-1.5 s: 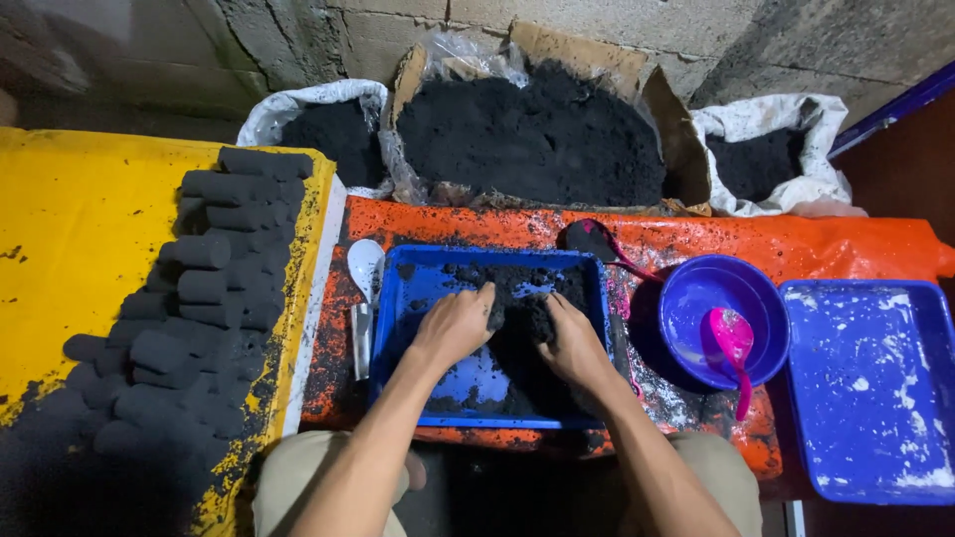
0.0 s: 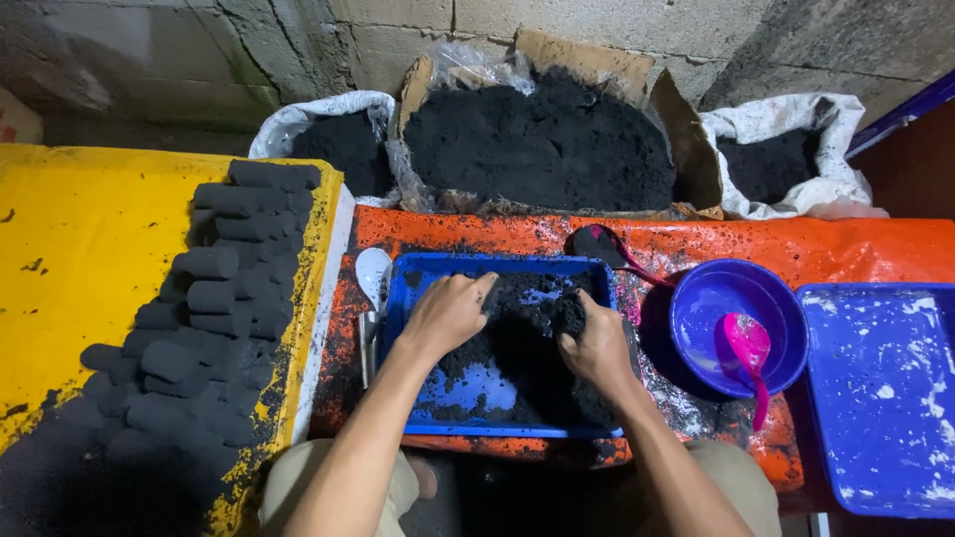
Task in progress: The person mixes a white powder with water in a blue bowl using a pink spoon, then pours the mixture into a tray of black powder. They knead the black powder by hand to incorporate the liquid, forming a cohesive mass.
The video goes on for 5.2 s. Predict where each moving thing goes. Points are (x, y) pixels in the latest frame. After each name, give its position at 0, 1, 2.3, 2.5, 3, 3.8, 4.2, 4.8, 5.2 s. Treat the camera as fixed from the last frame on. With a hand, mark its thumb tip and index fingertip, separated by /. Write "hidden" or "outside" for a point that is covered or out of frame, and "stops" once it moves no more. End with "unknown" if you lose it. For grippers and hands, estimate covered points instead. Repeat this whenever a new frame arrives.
damp black powder mixture: (525, 343) (532, 337) (526, 366) (533, 371) (519, 357) (524, 351) stops
left hand: (476, 315)/(489, 282) (505, 320)/(499, 323) (535, 389)/(524, 316) (520, 369)/(531, 332) (500, 351)/(507, 318) (481, 344)/(492, 307) (491, 338)/(495, 289) (488, 327)/(494, 321) (484, 334)/(488, 306)
right hand: (570, 338)/(568, 318) (558, 326)/(559, 329) (540, 337)/(551, 316) (551, 360)/(552, 327) (516, 396)/(513, 348) (553, 335)/(553, 332) (554, 335)/(555, 316) (555, 339)/(556, 321) (572, 345)/(584, 328)

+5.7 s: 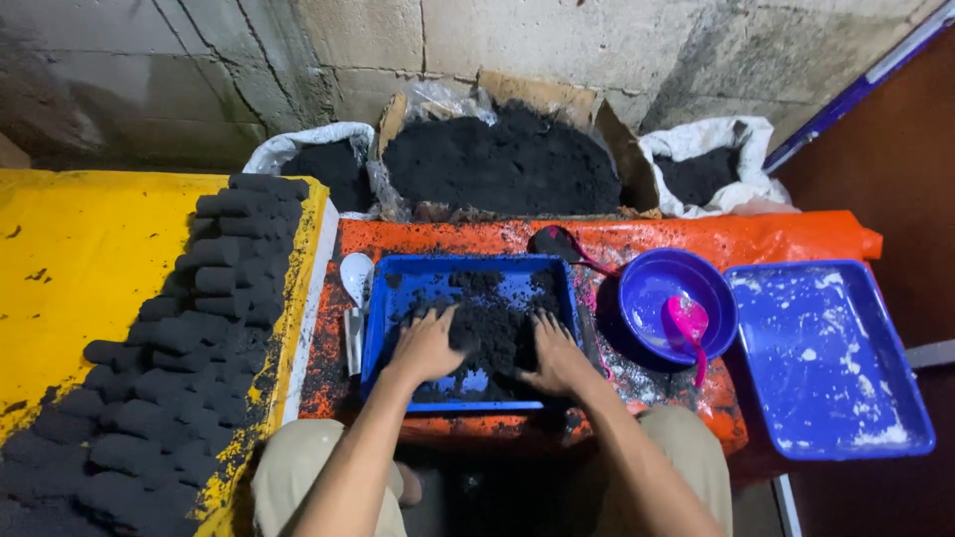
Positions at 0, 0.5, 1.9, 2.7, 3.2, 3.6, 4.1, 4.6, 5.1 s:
left hand: (464, 359)/(454, 308) (484, 354)/(457, 281) (473, 368)/(471, 310) (473, 359)/(478, 320) (467, 320)/(470, 293) (456, 322)/(465, 295) (454, 318)/(458, 281) (454, 303)/(456, 278) (449, 299)/(456, 284)
right hand: (515, 377)/(533, 312) (498, 366)/(498, 279) (509, 368)/(514, 300) (505, 349)/(504, 327) (523, 315)/(529, 302) (524, 314)/(525, 310) (525, 316)/(524, 299) (532, 313)/(530, 295) (531, 309)/(530, 298)

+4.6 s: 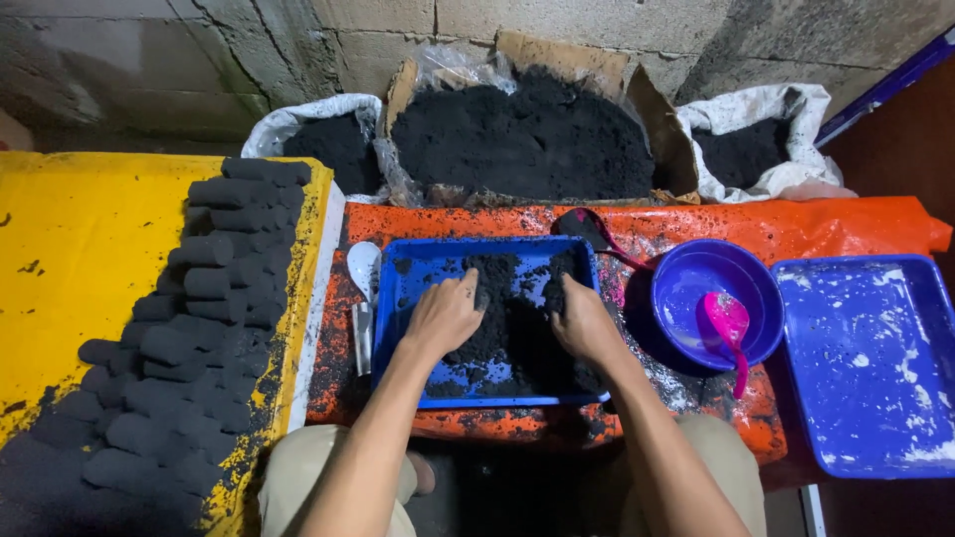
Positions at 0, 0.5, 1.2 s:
left hand: (470, 306)/(473, 276) (465, 299)/(473, 282) (470, 298)/(465, 303)

